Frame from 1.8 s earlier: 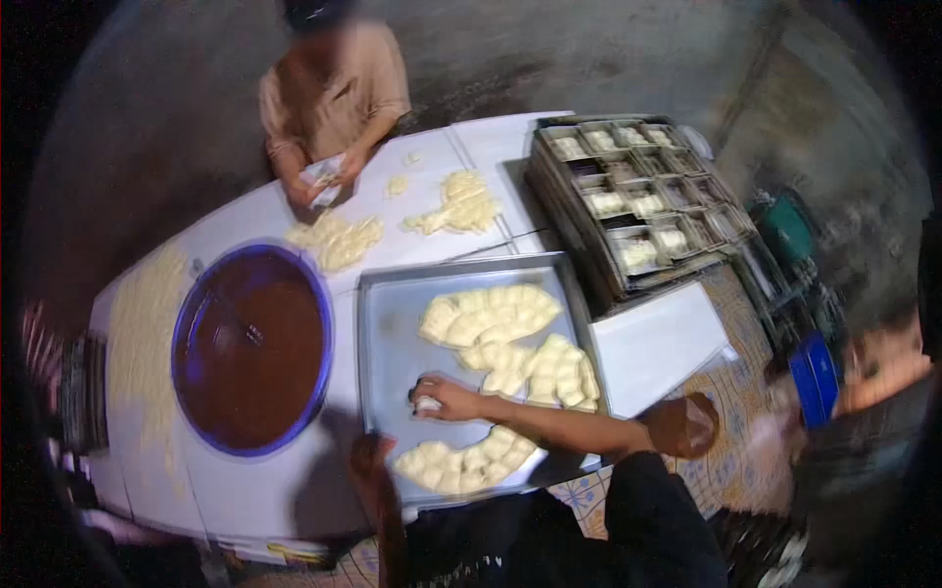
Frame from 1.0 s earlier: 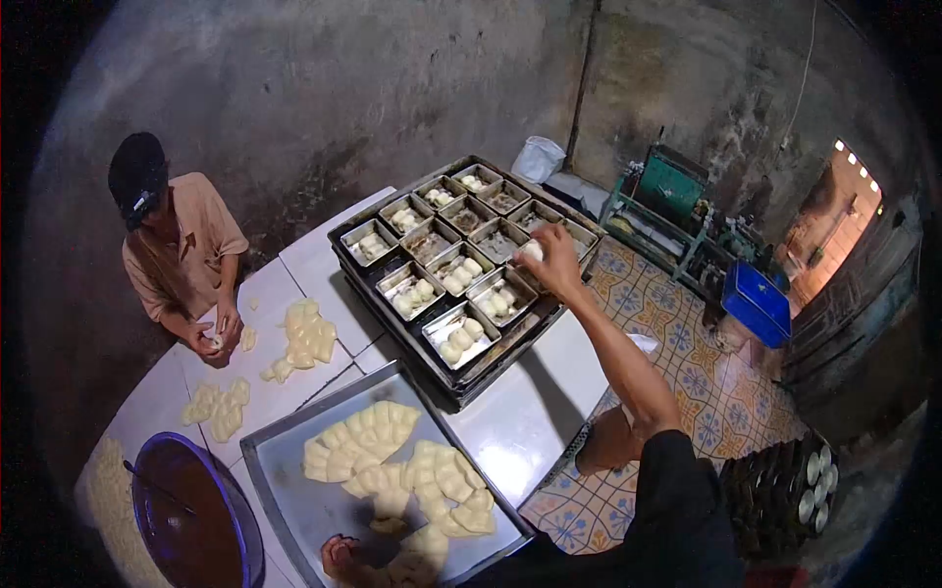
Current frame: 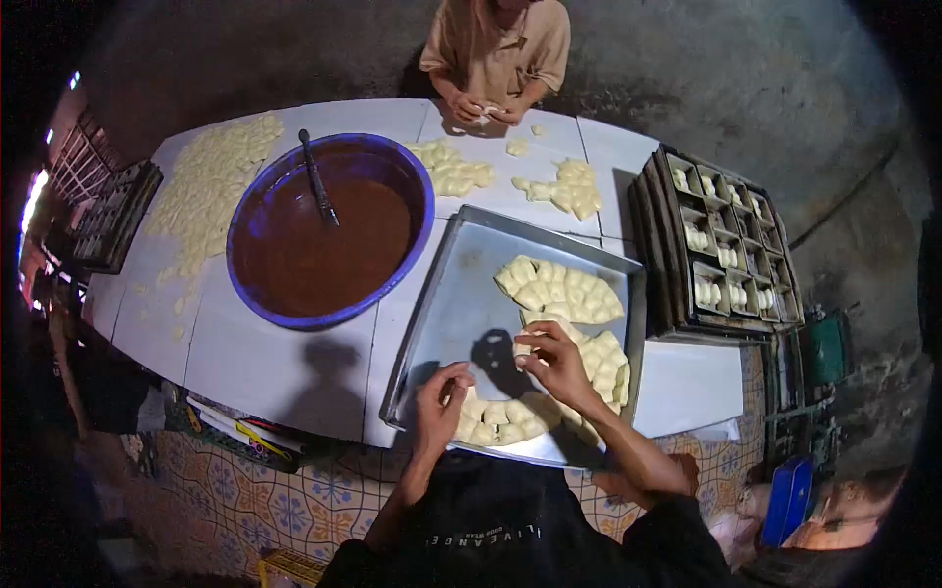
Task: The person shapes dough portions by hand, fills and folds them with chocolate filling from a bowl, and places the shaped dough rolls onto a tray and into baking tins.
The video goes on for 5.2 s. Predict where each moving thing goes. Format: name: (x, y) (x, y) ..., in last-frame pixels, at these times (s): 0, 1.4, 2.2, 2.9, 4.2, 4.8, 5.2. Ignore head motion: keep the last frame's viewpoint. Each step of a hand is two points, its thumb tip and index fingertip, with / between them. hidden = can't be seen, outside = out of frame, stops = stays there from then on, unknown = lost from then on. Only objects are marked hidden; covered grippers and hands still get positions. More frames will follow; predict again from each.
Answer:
pale dough piece: (523, 347) (396, 296) (454, 373) (468, 335) stops
pale dough piece: hidden hidden hidden (531, 318) (445, 357) (465, 334) (371, 283)
left hand: (465, 378)/(466, 367) (377, 274)/(396, 289) (455, 359)/(452, 362) (412, 352)/(398, 326) (428, 352)/(424, 325) (385, 338)/(448, 321) (377, 255)/(363, 270)
right hand: (520, 358)/(516, 340) (457, 323)/(447, 310) (459, 373)/(451, 358) (519, 350)/(508, 323) (448, 357)/(445, 341) (457, 356)/(454, 300) (456, 339)/(461, 298)

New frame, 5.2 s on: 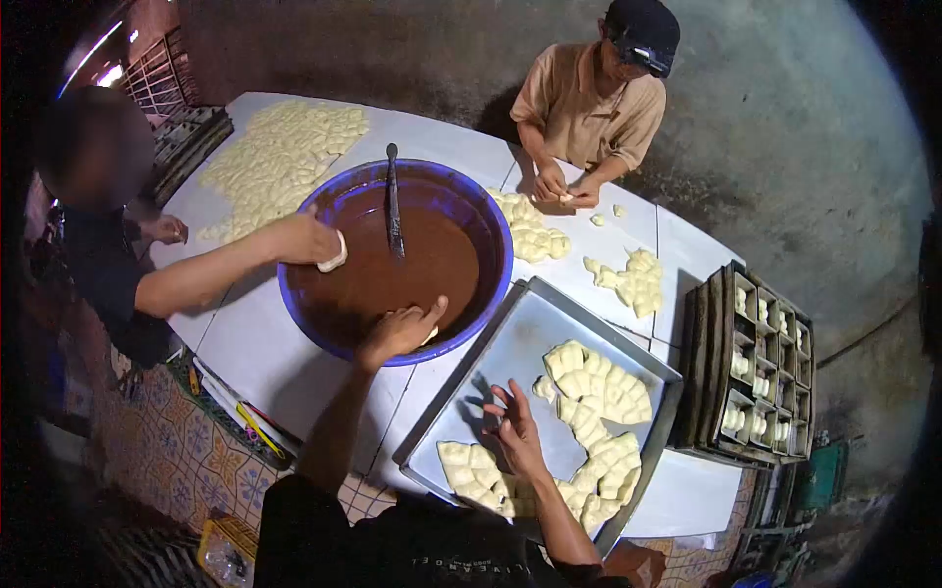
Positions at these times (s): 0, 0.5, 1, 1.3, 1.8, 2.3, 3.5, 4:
pale dough piece: (427, 335) (484, 404) (507, 439) (500, 459) (520, 404) (520, 404) (520, 404) hidden
pale dough piece: (545, 388) (545, 388) (545, 388) (545, 388) (546, 381) (508, 422) (485, 392) (504, 432)
left hand: (443, 312)/(421, 317) (459, 389)/(474, 389) (500, 440)/(501, 428) (493, 455)/(488, 405) (459, 415)/(457, 396) (509, 427)/(507, 408) (454, 352)/(485, 364) (501, 435)/(501, 431)
right hand: (501, 420)/(513, 377) (494, 420)/(492, 409) (514, 439)/(510, 427) (503, 451)/(501, 424) (544, 406)/(536, 381) (514, 425)/(513, 408) (507, 401)/(492, 392) (505, 434)/(505, 418)

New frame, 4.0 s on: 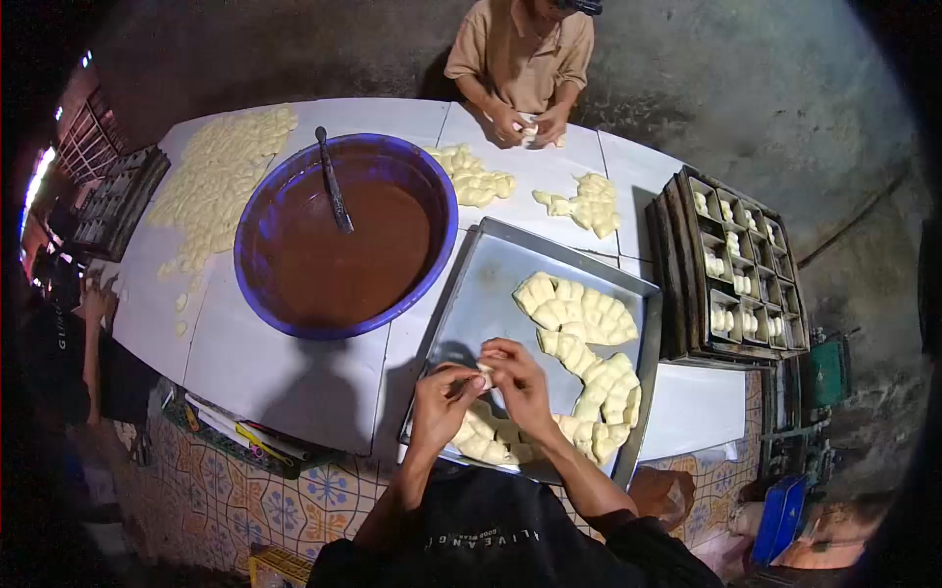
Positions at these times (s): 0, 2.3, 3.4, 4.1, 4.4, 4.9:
pale dough piece: (484, 372) (795, 288) hidden hidden hidden hidden
pale dough piece: hidden hidden (522, 358) (474, 316) (393, 295) (471, 347)
left hand: (482, 376)/(482, 372) (420, 357)/(418, 351) (512, 380)/(507, 343) (361, 298)/(445, 291) (400, 248)/(394, 285) (462, 352)/(459, 327)
right hand: (485, 373)/(481, 356) (787, 281)/(804, 276) (523, 375)/(524, 341) (506, 376)/(478, 312) (493, 354)/(489, 309) (479, 368)/(476, 346)

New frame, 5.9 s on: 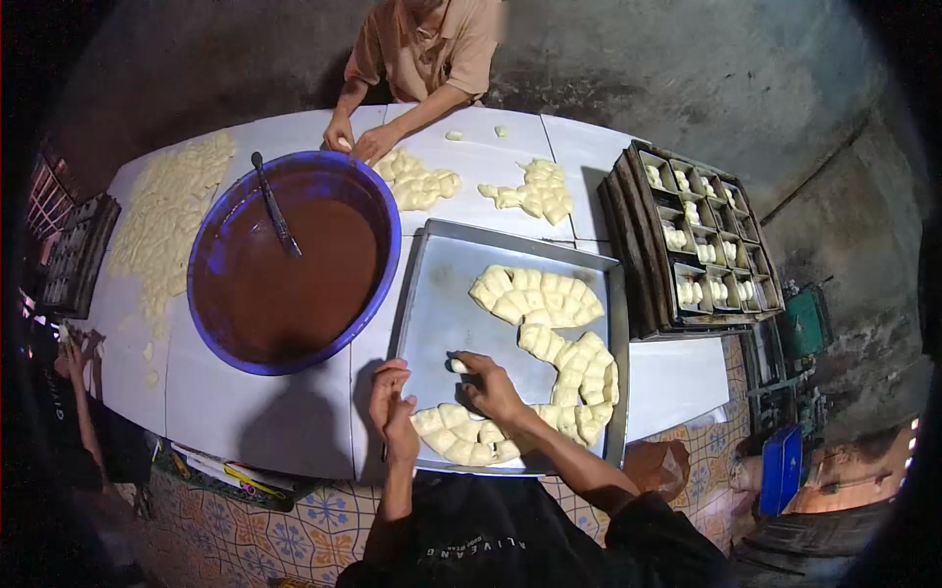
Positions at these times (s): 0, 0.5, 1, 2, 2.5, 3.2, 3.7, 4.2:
pale dough piece: hidden (527, 332) (614, 346) (601, 341) (554, 408) (451, 391) (415, 349) (348, 302)
left hand: (417, 401)/(409, 374) (430, 374)/(432, 365) (486, 384)/(495, 380) (428, 367)/(444, 365) (328, 370)/(346, 356) (445, 388)/(443, 373) (337, 335)/(396, 326) (341, 296)/(362, 313)
right hand: (470, 384)/(459, 356) (525, 338)/(523, 323) (616, 336)/(596, 311) (572, 379)/(600, 344) (552, 402)/(546, 386) (462, 389)/(458, 373) (458, 401)/(445, 325) (446, 360)/(438, 329)

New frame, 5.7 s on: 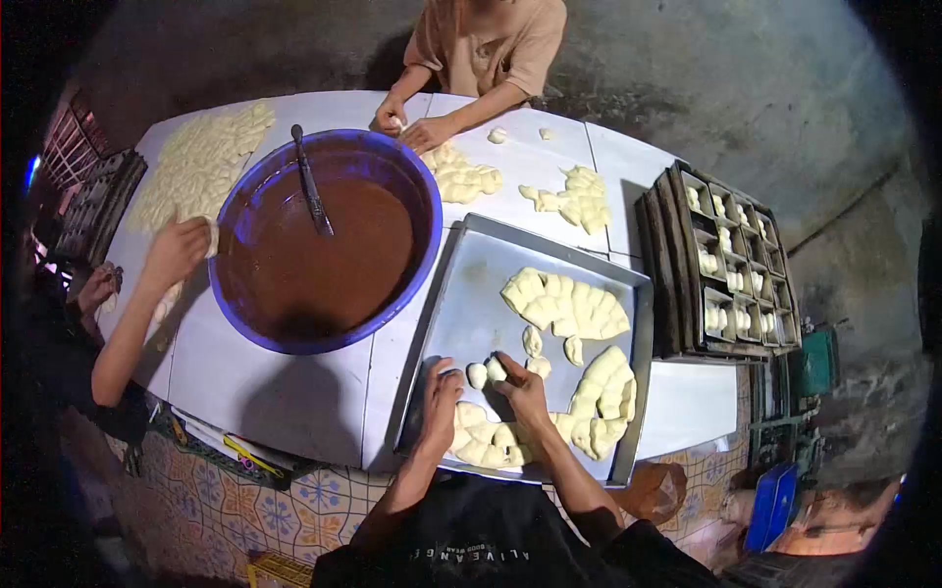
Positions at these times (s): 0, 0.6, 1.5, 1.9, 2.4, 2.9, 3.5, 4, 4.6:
pale dough piece: (477, 375) (477, 375) (477, 375) (477, 375) (477, 375) (477, 375) (493, 374) (495, 374) (707, 371)
pale dough piece: (496, 369) (492, 374) (492, 374) (492, 374) (492, 374) (492, 374) (508, 370) (604, 376) (707, 375)
pale dough piece: (539, 366) (536, 363) (494, 372) (481, 366) (469, 361) (504, 411) (479, 375) (484, 382) (701, 367)
left hand: (458, 371)/(448, 355) (453, 375)/(446, 356) (378, 362)/(477, 346) (383, 269)/(371, 297) (463, 365)/(464, 347) (495, 395)/(490, 398) (484, 379)/(473, 350) (463, 372)/(443, 347) (496, 397)/(493, 383)
right hand: (502, 379)/(504, 350) (541, 368)/(547, 354) (498, 424)/(498, 341) (490, 374)/(495, 328) (478, 380)/(474, 358) (496, 407)/(490, 393) (513, 386)/(516, 356) (483, 387)/(485, 360) (701, 369)/(718, 349)

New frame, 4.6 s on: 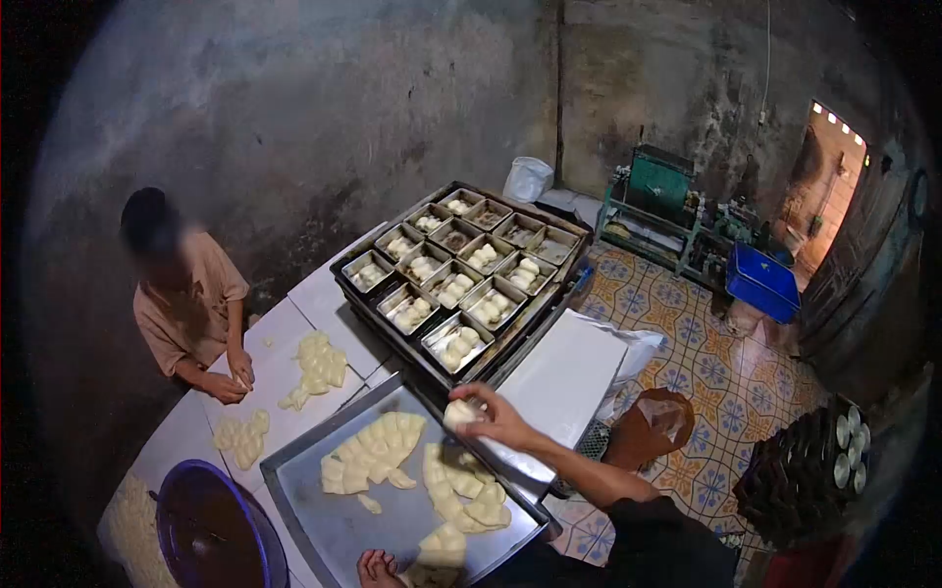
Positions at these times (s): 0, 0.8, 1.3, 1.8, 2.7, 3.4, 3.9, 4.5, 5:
pale dough piece: (464, 415) (530, 231) hidden hidden hidden hidden hidden hidden hidden
pale dough piece: (474, 412) (535, 228) hidden hidden hidden hidden hidden hidden hidden
pale dough piece: (455, 417) (525, 233) hidden hidden hidden hidden hidden hidden hidden
pale dough piece: (400, 478) (400, 478) (400, 478) (401, 479) (358, 558) (249, 556) (337, 558) (372, 564) (397, 582)
left hand: (379, 560)/(370, 552) (395, 562)/(398, 560) (431, 578)/(426, 574) outside (326, 580)/(322, 578) (216, 547)/(231, 549) (259, 577)/(291, 555) (337, 579)/(336, 572) (345, 586)/(314, 572)
right hand: (461, 415)/(459, 385) (526, 228)/(527, 221) (504, 235)/(509, 230) (396, 495)/(398, 494) (320, 560)/(320, 563) (319, 582)/(305, 554) (321, 561)/(321, 564) (337, 573)/(324, 564) (360, 579)/(351, 571)

